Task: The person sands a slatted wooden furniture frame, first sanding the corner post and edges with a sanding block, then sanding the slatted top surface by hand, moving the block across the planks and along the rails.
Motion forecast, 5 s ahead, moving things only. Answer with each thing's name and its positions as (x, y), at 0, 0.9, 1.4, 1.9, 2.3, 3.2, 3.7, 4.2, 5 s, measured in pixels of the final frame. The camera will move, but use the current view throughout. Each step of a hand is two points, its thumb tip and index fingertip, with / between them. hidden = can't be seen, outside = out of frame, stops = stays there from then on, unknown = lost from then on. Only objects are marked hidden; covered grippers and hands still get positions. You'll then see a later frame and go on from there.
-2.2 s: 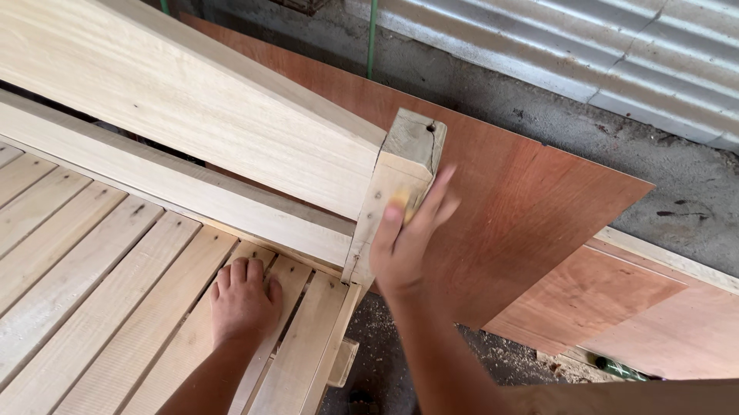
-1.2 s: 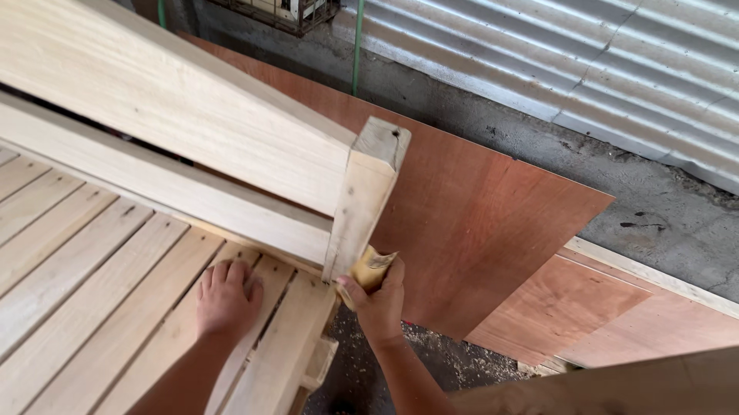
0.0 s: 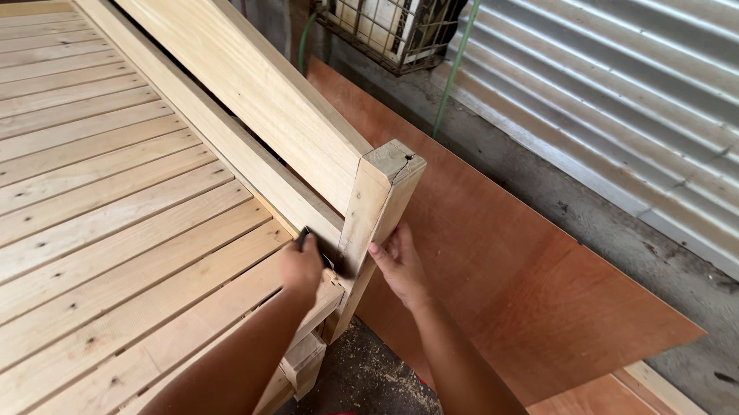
folded yellow and black sandpaper: (314, 246) (300, 228) (348, 259) (359, 253) (353, 242) (336, 235) (333, 218) (315, 198) (378, 163)
left hand: (312, 233)/(314, 249) (304, 227)/(317, 239) (319, 238)/(332, 250) (321, 233)/(336, 244) (321, 226)/(335, 237) (313, 215)/(324, 222) (323, 197)/(328, 208) (325, 195)/(333, 211) (379, 174)/(379, 180)
right hand: (371, 242)/(385, 214) (359, 239)/(376, 214) (358, 228)/(377, 207) (362, 227)/(374, 213) (361, 226)/(370, 214) (359, 221)/(372, 205) (357, 219)/(368, 201) (359, 217)/(365, 205) (407, 205)/(384, 200)

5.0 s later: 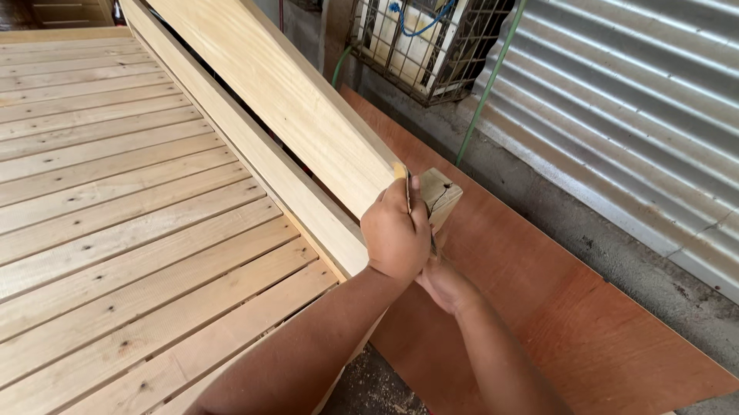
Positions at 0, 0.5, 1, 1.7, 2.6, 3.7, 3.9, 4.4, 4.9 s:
folded yellow and black sandpaper: (406, 188) (373, 265) (360, 301) (362, 257) (360, 291) (368, 253) (397, 175) (362, 272) (363, 285)
left hand: (408, 199)/(406, 204) (354, 248)/(368, 254) (339, 272)/(357, 285) (357, 245)/(368, 260) (355, 270)/(365, 281) (357, 235)/(369, 242) (394, 183)/(394, 198) (354, 257)/(368, 268) (370, 268)/(376, 279)
right hand: (432, 231)/(406, 224) (422, 235)/(403, 231) (414, 235)/(404, 232) (411, 237)/(394, 238) (413, 239)/(401, 235) (409, 234)/(396, 229) (408, 236)/(391, 230) (412, 236)/(401, 233) (414, 237)/(404, 236)

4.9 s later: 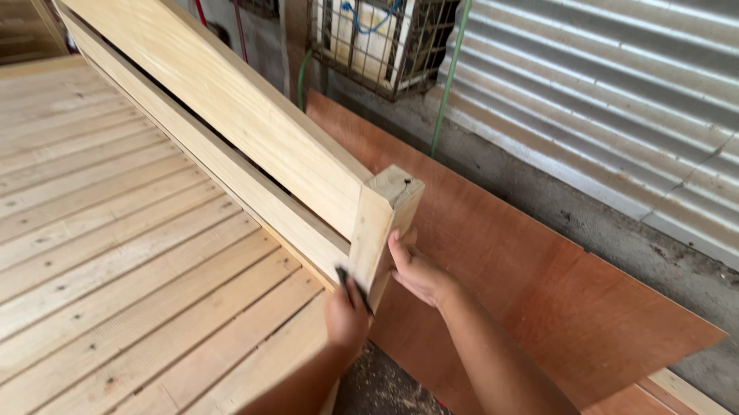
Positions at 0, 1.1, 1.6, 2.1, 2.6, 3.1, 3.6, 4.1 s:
folded yellow and black sandpaper: (352, 287) (234, 114) (313, 170) (345, 213) (277, 161) (214, 123) (258, 145) (345, 199)
left hand: (357, 270)/(364, 279) (248, 109)/(229, 89) (315, 167)/(295, 132) (363, 211)/(344, 173) (283, 163)/(262, 140) (229, 124)/(215, 107) (269, 147)/(247, 121) (356, 202)/(337, 169)
right hand: (396, 233)/(388, 233) (435, 191)/(417, 187) (445, 195)/(423, 191) (398, 188)/(395, 191) (336, 173)/(357, 185) (367, 183)/(389, 205) (369, 183)/(376, 194) (388, 193)/(386, 197)

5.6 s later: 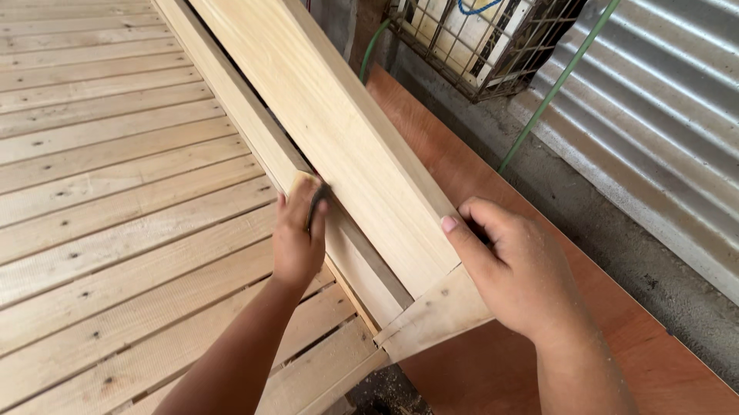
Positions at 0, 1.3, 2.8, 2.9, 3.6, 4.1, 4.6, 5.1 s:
folded yellow and black sandpaper: (309, 194) (334, 220) (300, 172) (300, 167) (334, 222) (297, 171) (384, 279) (389, 280)
left hand: (317, 215)/(321, 197) (364, 234)/(368, 214) (320, 184)/(325, 167) (316, 178)/(320, 167) (337, 231)/(345, 219) (314, 181)/(316, 166) (399, 293)/(399, 275) (404, 297)/(399, 270)
right hand: (446, 222)/(462, 243) (450, 217)/(460, 233) (452, 218)/(460, 237) (451, 219)/(461, 237) (439, 217)/(453, 238) (436, 213)/(452, 233) (438, 212)/(452, 229) (443, 212)/(457, 227)

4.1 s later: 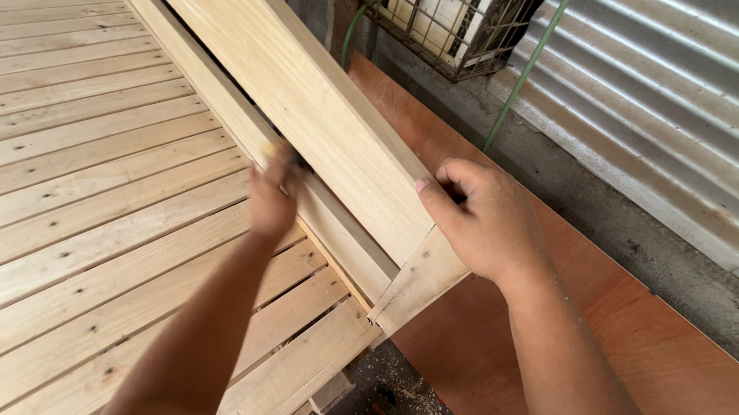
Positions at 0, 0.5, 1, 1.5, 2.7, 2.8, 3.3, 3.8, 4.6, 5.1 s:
folded yellow and black sandpaper: (283, 160) (376, 260) (380, 260) (308, 193) (287, 184) (337, 246) (304, 226) (291, 215) (369, 271) (258, 175)
left hand: (300, 169)/(302, 154) (391, 271)/(390, 255) (396, 275)/(390, 250) (315, 206)/(330, 223) (297, 179)/(319, 205) (345, 241)/(365, 271) (310, 223)/(332, 242) (297, 201)/(315, 223) (382, 270)/(383, 277) (271, 187)/(268, 166)
right hand: (419, 186)/(436, 206) (420, 185)/(436, 202) (425, 185)/(440, 200) (428, 187)/(442, 203) (428, 189)/(445, 205) (428, 189)/(446, 204) (430, 186)/(447, 203) (435, 189)/(450, 203) (438, 198)/(454, 214) (439, 188)/(455, 204)

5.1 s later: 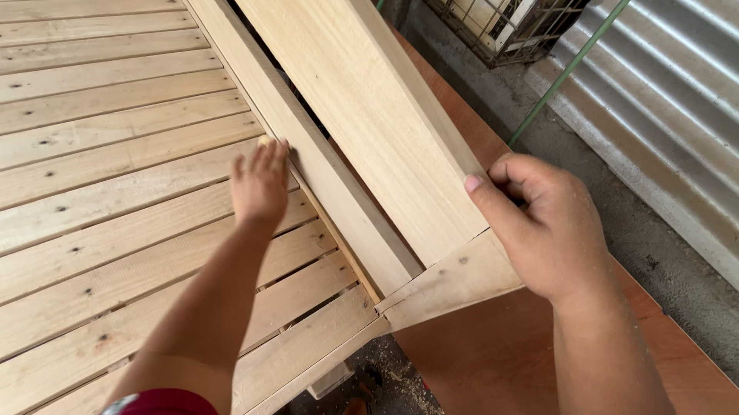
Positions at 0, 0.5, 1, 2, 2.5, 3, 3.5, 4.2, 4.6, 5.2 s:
folded yellow and black sandpaper: (269, 144) (353, 256) hidden hidden (357, 262) (343, 260) (292, 190) (316, 214) (322, 225) (326, 227)
left hand: (282, 159)/(281, 135) (377, 290)/(374, 288) (362, 262)/(357, 227) (389, 271)/(384, 264) (375, 283)/(380, 256) (353, 283)/(357, 278) (324, 216)/(320, 198) (345, 246)/(341, 243) (348, 255)/(340, 257) (352, 272)/(345, 270)
right hand: (472, 183)/(485, 202) (471, 179)/(484, 198) (470, 181)/(484, 200) (397, 241)/(411, 204) (357, 304)/(365, 266) (347, 344)/(368, 299) (323, 338)/(351, 309) (340, 327)/(363, 309) stops

